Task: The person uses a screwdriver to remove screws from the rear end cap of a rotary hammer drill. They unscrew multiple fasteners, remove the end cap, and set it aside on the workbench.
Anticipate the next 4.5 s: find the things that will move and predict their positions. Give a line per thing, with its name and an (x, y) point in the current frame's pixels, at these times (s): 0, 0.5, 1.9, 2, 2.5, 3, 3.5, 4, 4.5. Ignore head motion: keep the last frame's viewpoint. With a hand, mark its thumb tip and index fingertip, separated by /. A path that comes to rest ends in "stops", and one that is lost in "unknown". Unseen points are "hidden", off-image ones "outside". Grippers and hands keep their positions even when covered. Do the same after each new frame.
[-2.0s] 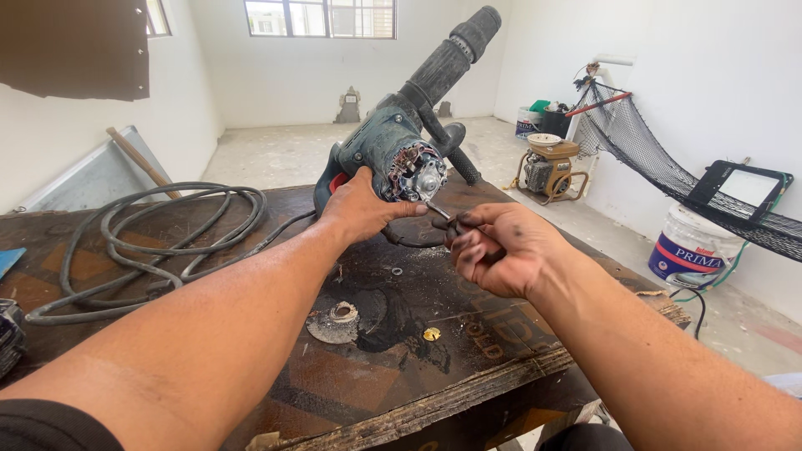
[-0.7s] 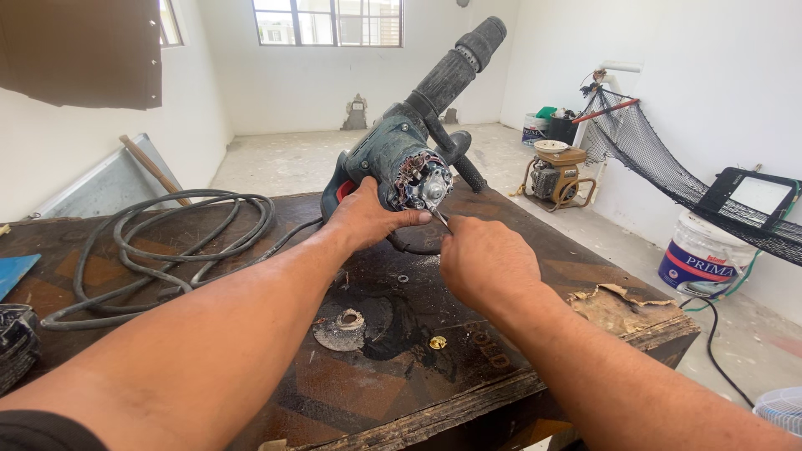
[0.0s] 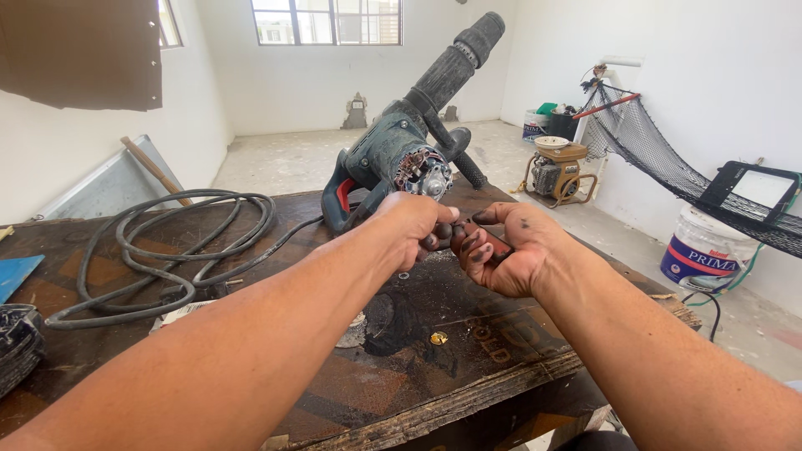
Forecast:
screwdriver with red and black handle: (482, 239) (462, 230) (459, 224) (458, 223) (459, 223) (459, 223) (460, 227) (460, 224) (471, 234)
left hand: (456, 211)/(449, 221) (425, 220)/(427, 227) (403, 220)/(385, 192) (403, 220)/(385, 193) (402, 221)/(385, 194) (403, 221)/(385, 192) (402, 221)/(379, 191) (444, 214)/(427, 219) (454, 209)/(429, 213)
right hand: (479, 218)/(468, 226) (481, 219)/(478, 232) (467, 243)/(481, 249) (462, 236)/(470, 248) (469, 232)/(478, 243) (471, 217)/(461, 232) (461, 238)/(467, 223) (469, 231)/(465, 225) (482, 221)/(472, 225)

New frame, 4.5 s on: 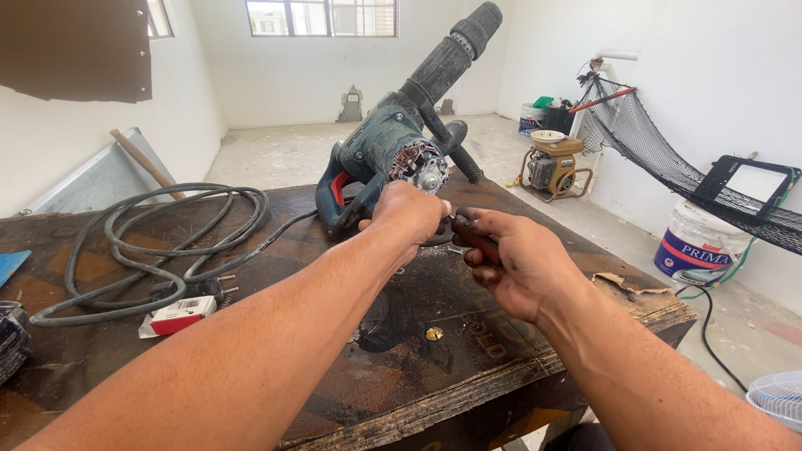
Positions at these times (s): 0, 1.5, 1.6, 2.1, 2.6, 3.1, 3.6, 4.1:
screwdriver with red and black handle: (466, 231) (456, 221) (453, 222) (455, 222) (463, 228) (444, 211) (462, 224) (469, 230)
left hand: (450, 205)/(425, 209) (418, 221)/(367, 184) (418, 222)/(366, 183) (427, 213)/(366, 178) stops
right hand: (478, 217)/(468, 221) (465, 232)/(476, 243) (461, 233)/(475, 241) (460, 216)/(457, 231) (462, 216)/(459, 229) (457, 228)/(467, 233) (461, 214)/(458, 225) (462, 215)/(457, 227)

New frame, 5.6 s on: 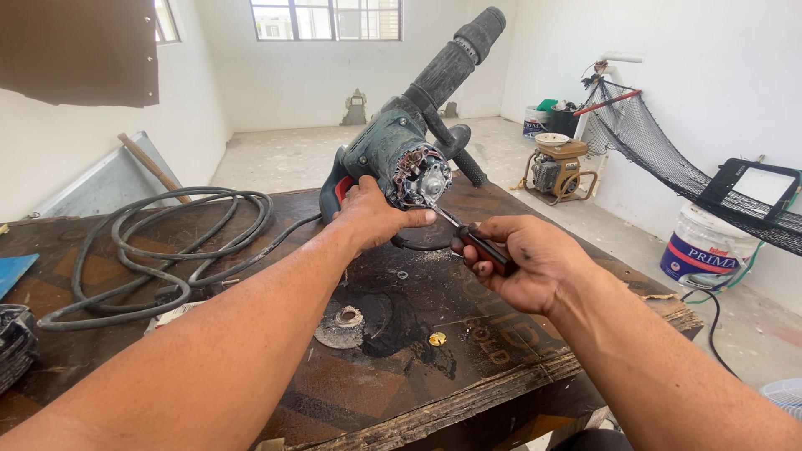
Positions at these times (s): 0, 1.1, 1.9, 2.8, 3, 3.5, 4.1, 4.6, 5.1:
screwdriver with red and black handle: (466, 233) (464, 228) (459, 223) (461, 223) (464, 224) (458, 227) (466, 234) (461, 237) (488, 226)
left hand: (436, 218)/(369, 183) (436, 215)/(367, 183) (439, 214)/(367, 183) (430, 228)/(367, 182) (413, 221)/(365, 178) (432, 208)/(429, 212) (431, 204)/(430, 207) (424, 204)/(428, 205) (433, 204)/(439, 206)
right hand: (486, 228)/(477, 235) (479, 232)/(475, 236) (477, 218)/(462, 227) (480, 231)/(481, 236) (478, 226)/(488, 219) (465, 241)/(467, 234) (473, 219)/(449, 232) (472, 227)/(460, 240) (490, 225)/(486, 240)

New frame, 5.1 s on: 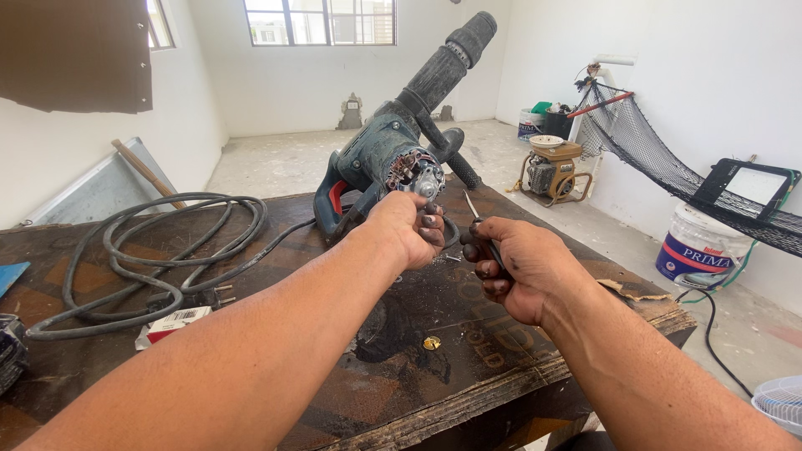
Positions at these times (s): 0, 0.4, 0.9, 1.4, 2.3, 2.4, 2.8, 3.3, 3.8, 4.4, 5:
screwdriver with red and black handle: (480, 227) (485, 221) (480, 216) (488, 214) (496, 217) (500, 217) (512, 218) (505, 213) (503, 230) (455, 197) (451, 190)
silver metal end cap: (426, 184) (426, 184) (426, 184) (428, 180) (472, 230) (481, 232) (483, 231) (474, 224) (480, 263) (484, 275) (484, 275)
left hand: (426, 205)/(432, 207) (430, 207)/(438, 207) (431, 212)/(441, 208) (453, 216)/(443, 225) (464, 239)/(454, 226) (472, 249)/(466, 233) (475, 252)/(456, 228) (471, 235)/(461, 215) (448, 229)/(427, 223) (418, 233)/(362, 187) (415, 235)/(357, 190)
right hand: (482, 225)/(478, 240) (486, 220)/(480, 234) (482, 218)/(478, 231) (484, 220)/(481, 231) (493, 223)/(489, 239) (492, 223)/(491, 240) (498, 233)/(497, 243) (494, 225)/(492, 234) (500, 246)/(506, 259) (465, 192)/(456, 205) (456, 196)/(449, 201)

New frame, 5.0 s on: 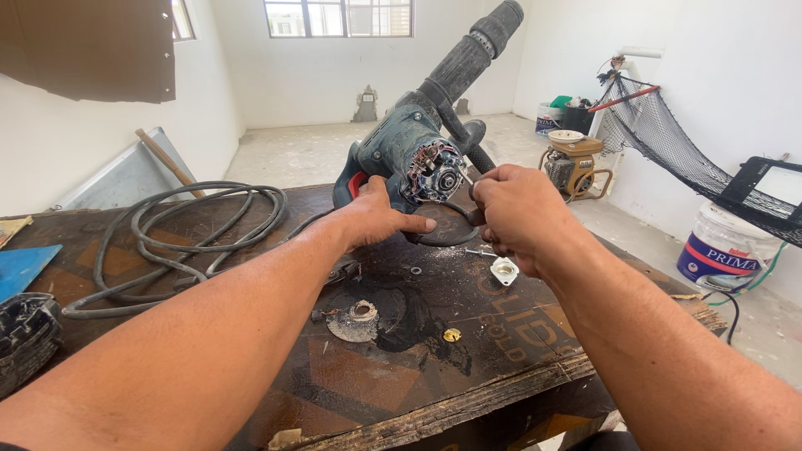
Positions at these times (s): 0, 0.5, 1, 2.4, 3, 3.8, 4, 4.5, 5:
screwdriver with red and black handle: (471, 184) (459, 178) (456, 174) (449, 206) (447, 202) (458, 211) (458, 221) (458, 207) (471, 210)
left hand: (432, 229)/(374, 183) (431, 229)/(375, 185) (432, 226)/(377, 183) (433, 227)/(378, 185) (434, 225)/(380, 183) (436, 209)/(374, 179) (435, 215)/(374, 178) (435, 205)/(373, 179) (433, 208)/(375, 184)
right hand: (477, 190)/(468, 196) (467, 190)/(466, 180) (462, 183)/(462, 179) (452, 217)/(455, 204) (456, 216)/(457, 207) (463, 220)/(461, 212) (465, 220)/(450, 221) (465, 216)/(462, 209) (480, 215)/(476, 211)

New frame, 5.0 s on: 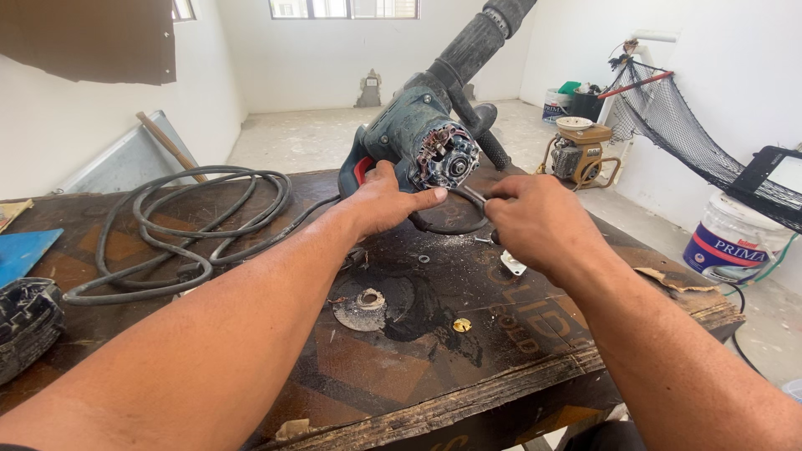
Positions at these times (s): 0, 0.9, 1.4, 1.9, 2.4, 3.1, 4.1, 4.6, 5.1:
screwdriver with red and black handle: (482, 200) (496, 195) (498, 198) (497, 207) (495, 201) (488, 200) (488, 205) (484, 205) (475, 215)
right hand: (493, 206)/(488, 202) (507, 191)/(491, 197) (509, 191)/(492, 197) (511, 194)/(499, 207) (501, 193)/(486, 196) (491, 193)/(480, 197) (496, 194)/(479, 196) (495, 203)/(477, 197) (484, 206)/(466, 201)

